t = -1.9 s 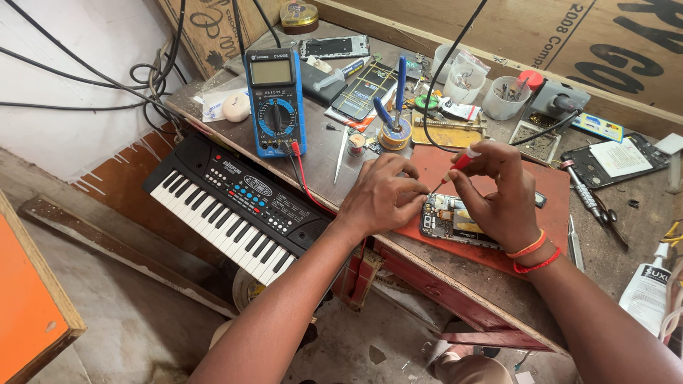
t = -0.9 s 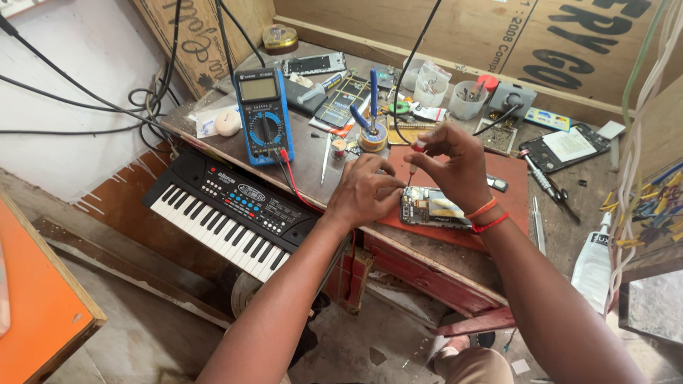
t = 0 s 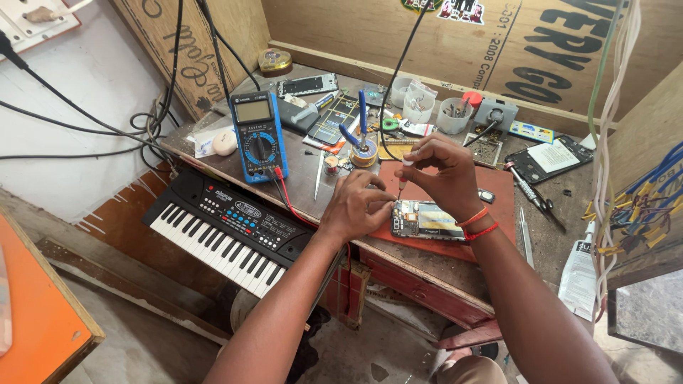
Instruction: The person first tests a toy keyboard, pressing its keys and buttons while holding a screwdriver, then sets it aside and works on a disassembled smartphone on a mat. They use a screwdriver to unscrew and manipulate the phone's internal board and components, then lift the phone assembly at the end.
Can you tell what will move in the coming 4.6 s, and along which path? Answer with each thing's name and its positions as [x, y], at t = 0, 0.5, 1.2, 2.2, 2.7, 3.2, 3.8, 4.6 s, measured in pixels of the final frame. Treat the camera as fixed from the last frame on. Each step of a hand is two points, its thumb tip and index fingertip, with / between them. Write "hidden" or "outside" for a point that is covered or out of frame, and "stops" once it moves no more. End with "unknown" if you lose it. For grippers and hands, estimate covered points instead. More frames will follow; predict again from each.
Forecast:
left hand: [388, 206]/[390, 201] [387, 207]/[390, 201] [390, 208]/[389, 201] [387, 206]/[388, 198] [392, 207]/[392, 196] [389, 204]/[392, 191] [388, 187]/[392, 185] [391, 194]/[394, 190]
right hand: [401, 172]/[408, 163] [399, 168]/[408, 161] [394, 170]/[403, 157] [401, 164]/[409, 153] [403, 167]/[413, 153] [404, 163]/[409, 152] [407, 160]/[417, 149] [407, 158]/[412, 146]

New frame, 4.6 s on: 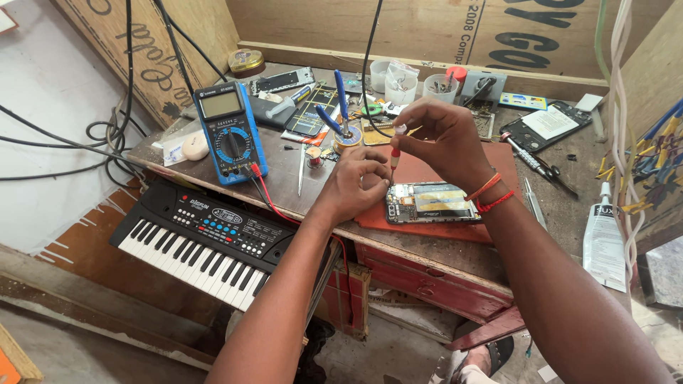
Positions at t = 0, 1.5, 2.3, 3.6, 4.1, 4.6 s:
small red-handled screwdriver: [396, 153] [399, 150] [406, 144] [413, 131] [446, 102] [523, 118]
left hand: [383, 184]/[385, 180] [383, 184]/[384, 180] [385, 185]/[385, 181] [369, 165]/[365, 164] [378, 165]/[369, 169] [384, 161]/[374, 169]
right hand: [395, 140]/[399, 125] [400, 143]/[391, 121] [402, 131]/[398, 117] [410, 117]/[415, 94] [427, 107]/[431, 87] [502, 124]/[508, 123]

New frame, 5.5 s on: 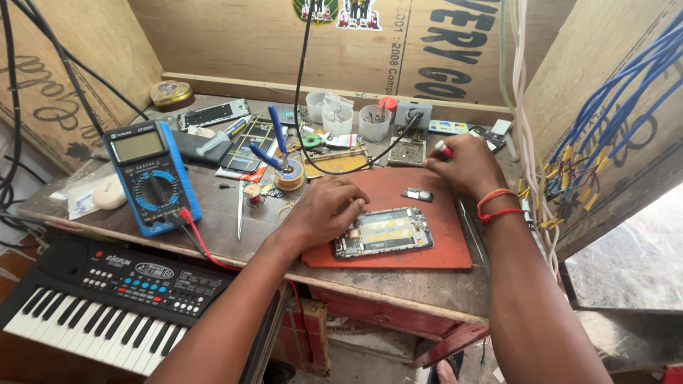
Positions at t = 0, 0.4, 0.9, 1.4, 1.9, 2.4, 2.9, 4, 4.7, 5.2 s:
small red-handled screwdriver: [446, 151] [442, 169] [437, 179] [439, 168] [439, 171] [436, 174] [439, 198] [432, 198] [430, 207] [445, 197]
small black and silver phone speaker module: [417, 194] [415, 196] [420, 200] [417, 195] [417, 184] [419, 189] [422, 220] [420, 222] [420, 246] [418, 221]
left hand: [360, 202]/[361, 200] [392, 170]/[394, 165] [385, 182]/[385, 177] [384, 188]/[384, 182] stops
right hand: [428, 165]/[436, 158] [425, 196]/[430, 187] [428, 206]/[419, 193] [425, 193]/[423, 180] [422, 197]/[422, 176] [422, 208]/[423, 179] [436, 242]/[423, 216] [426, 238]/[430, 217] [431, 248]/[422, 237] [431, 231]/[419, 220]

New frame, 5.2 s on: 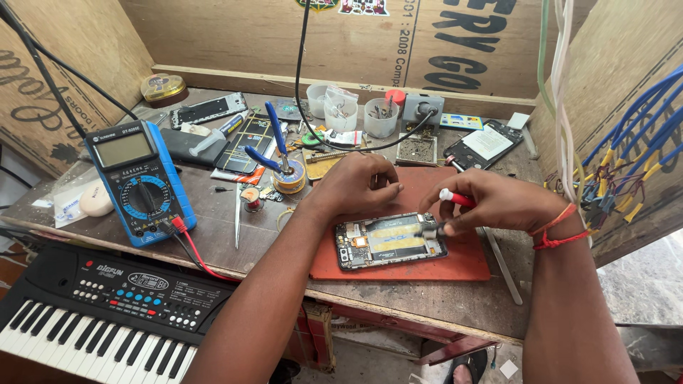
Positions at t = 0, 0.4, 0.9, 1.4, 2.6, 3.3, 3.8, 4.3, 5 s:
small black and silver phone speaker module: [431, 227] [432, 205] [435, 236] stops
left hand: [396, 189]/[391, 183] [397, 188]/[392, 183] [397, 190]/[392, 184] [397, 189]/[394, 185] [401, 193]/[397, 186] [415, 221]/[416, 208] [418, 223]/[411, 213] [416, 225]/[409, 213] [418, 220]/[411, 212]
right hand: [444, 235]/[430, 223] [441, 213]/[437, 203] [443, 232]/[438, 232] [438, 238]/[441, 229] [439, 236]/[451, 225] [440, 226]/[456, 219] [438, 223]/[451, 212] [436, 231]/[452, 208] [438, 225]/[450, 202]

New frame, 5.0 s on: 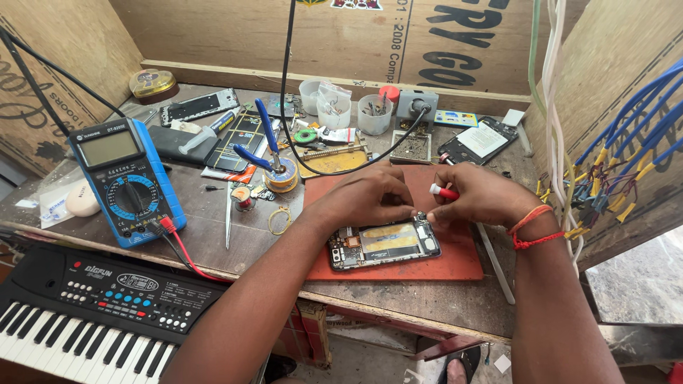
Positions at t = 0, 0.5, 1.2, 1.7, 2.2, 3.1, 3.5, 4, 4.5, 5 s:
small red-handled screwdriver: [445, 192] [452, 172] [447, 173] [446, 173] [439, 197] [437, 194] [436, 197] [441, 184] stops
left hand: [412, 219]/[405, 211] [421, 227]/[411, 211] [413, 244]/[410, 212] [418, 248]/[411, 212] [413, 238]/[407, 212] [411, 236]/[406, 211] [408, 236]/[412, 219] [405, 232]/[411, 223] [408, 229]/[414, 221] [408, 223]/[411, 216]
right hand: [432, 224]/[445, 200] [431, 191]/[449, 183] [429, 189]/[446, 183] [430, 190]/[446, 183] [433, 221]/[439, 220] [429, 223]/[421, 219] [430, 230]/[421, 213] [433, 217]/[431, 202] [432, 211]/[433, 195] [429, 206]/[437, 193]

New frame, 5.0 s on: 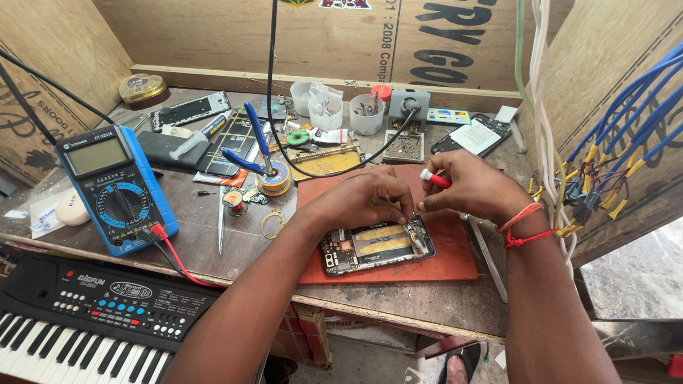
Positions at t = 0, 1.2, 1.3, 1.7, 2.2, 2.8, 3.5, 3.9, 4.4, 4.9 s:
small red-handled screwdriver: [437, 179] [432, 198] [432, 198] [433, 201] [434, 204] [457, 249] [457, 256] [456, 253] [451, 251] [450, 247]
left hand: [402, 224]/[405, 217] [403, 212]/[407, 196] [401, 213]/[407, 195] [404, 216]/[408, 206] [406, 227]/[403, 217] [410, 224]/[406, 215] [411, 221]/[409, 210] stops
right hand: [423, 206]/[430, 193] [421, 234]/[412, 216] [425, 232]/[415, 213] [428, 235]/[433, 227] [430, 236]/[435, 232] [449, 252]/[449, 243] [444, 254]/[440, 248] [442, 252]/[440, 244] [440, 248]/[435, 241] [438, 245]/[436, 240]

